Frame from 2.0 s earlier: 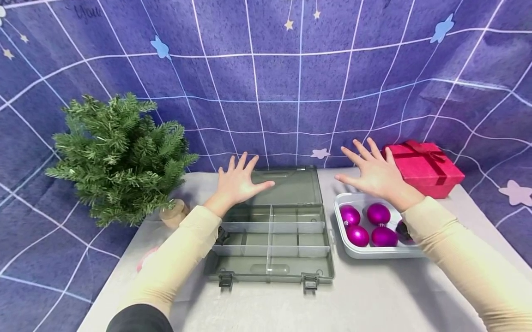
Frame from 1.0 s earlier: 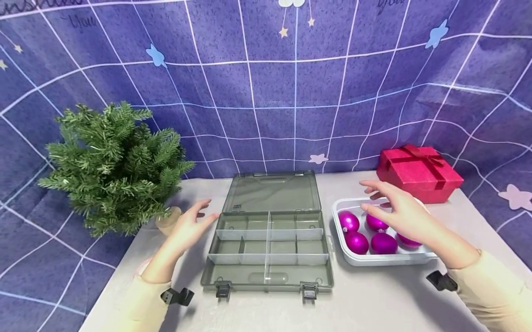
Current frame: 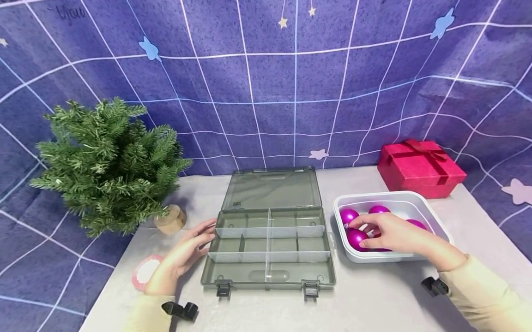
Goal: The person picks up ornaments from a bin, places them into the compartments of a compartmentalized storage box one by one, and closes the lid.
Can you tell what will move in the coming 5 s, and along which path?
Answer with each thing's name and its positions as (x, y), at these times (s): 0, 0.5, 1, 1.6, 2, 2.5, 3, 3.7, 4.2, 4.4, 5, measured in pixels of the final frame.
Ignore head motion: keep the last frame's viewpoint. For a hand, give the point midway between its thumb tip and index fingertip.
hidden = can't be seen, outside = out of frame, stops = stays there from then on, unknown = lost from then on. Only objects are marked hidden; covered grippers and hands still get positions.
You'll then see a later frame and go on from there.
magenta ball ornament: (358, 240) (359, 241) (358, 221) (298, 216) (257, 212) (246, 216) (249, 219) stops
right hand: (347, 237) (349, 241) (352, 220) (293, 215) (252, 211) (240, 215) (243, 218) (242, 216) (241, 216) (240, 210) (289, 198)

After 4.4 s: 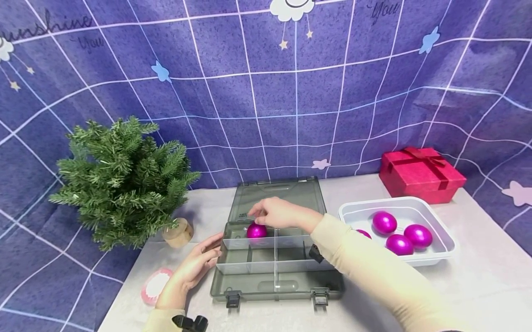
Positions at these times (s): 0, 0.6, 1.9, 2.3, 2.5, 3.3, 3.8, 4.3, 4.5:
magenta ball ornament: (362, 236) (362, 236) (362, 238) (361, 234) (360, 222) (313, 208) (301, 222) (302, 229) (303, 229)
right hand: (247, 219) (295, 204) (350, 240) (351, 232) (353, 221) (307, 202) (297, 218) (299, 226) (300, 226)

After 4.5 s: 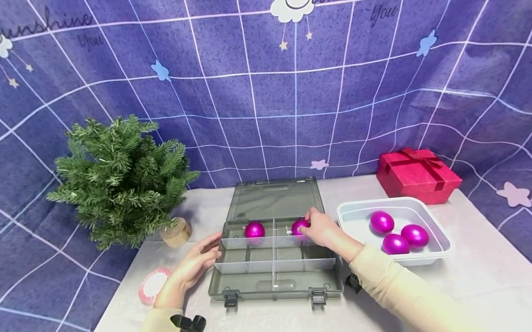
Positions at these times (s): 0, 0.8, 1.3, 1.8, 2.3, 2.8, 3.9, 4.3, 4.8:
magenta ball ornament: (382, 222) (382, 222) (382, 222) (382, 222) (378, 224) (373, 216) (274, 231) (244, 240) (235, 246)
right hand: (298, 226) (321, 210) (371, 201) (373, 215) (371, 222) (368, 212) (269, 228) (239, 237) (229, 243)

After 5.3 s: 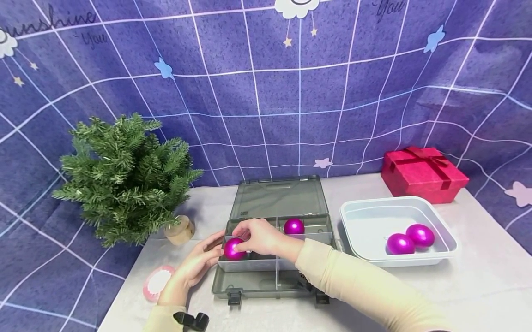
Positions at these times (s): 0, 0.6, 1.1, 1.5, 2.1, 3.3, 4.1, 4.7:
magenta ball ornament: (400, 244) (400, 244) (400, 244) (400, 244) (401, 244) (324, 218) (264, 242) (265, 251)
right hand: (228, 244) (264, 221) (353, 208) (383, 231) (389, 244) (320, 211) (256, 235) (260, 243)

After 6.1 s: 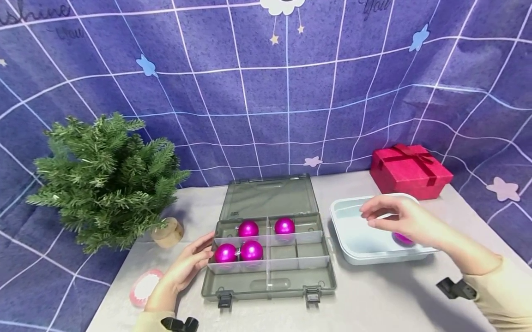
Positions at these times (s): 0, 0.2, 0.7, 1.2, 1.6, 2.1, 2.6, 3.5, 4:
magenta ball ornament: (404, 236) (404, 236) (406, 232) (390, 236) (376, 221) (341, 216) (298, 236) (283, 250) (282, 249)
right hand: (359, 220) (378, 219) (387, 227) (381, 233) (370, 218) (337, 212) (293, 231) (282, 242) (302, 213)

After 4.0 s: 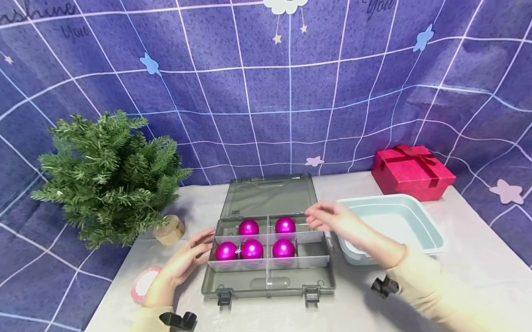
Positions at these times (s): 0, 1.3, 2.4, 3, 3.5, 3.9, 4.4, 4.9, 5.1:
translucent gray storage box lid: (270, 196) (270, 196) (267, 183) (264, 182) (263, 199) (265, 221) (268, 247) stops
left hand: (206, 237) (215, 188) (200, 180) (195, 184) (188, 201) (187, 224) (181, 239) (196, 245) (220, 243)
right hand: (302, 212) (316, 172) (312, 167) (318, 170) (322, 190) (326, 218) (330, 239) (326, 244) (327, 245)

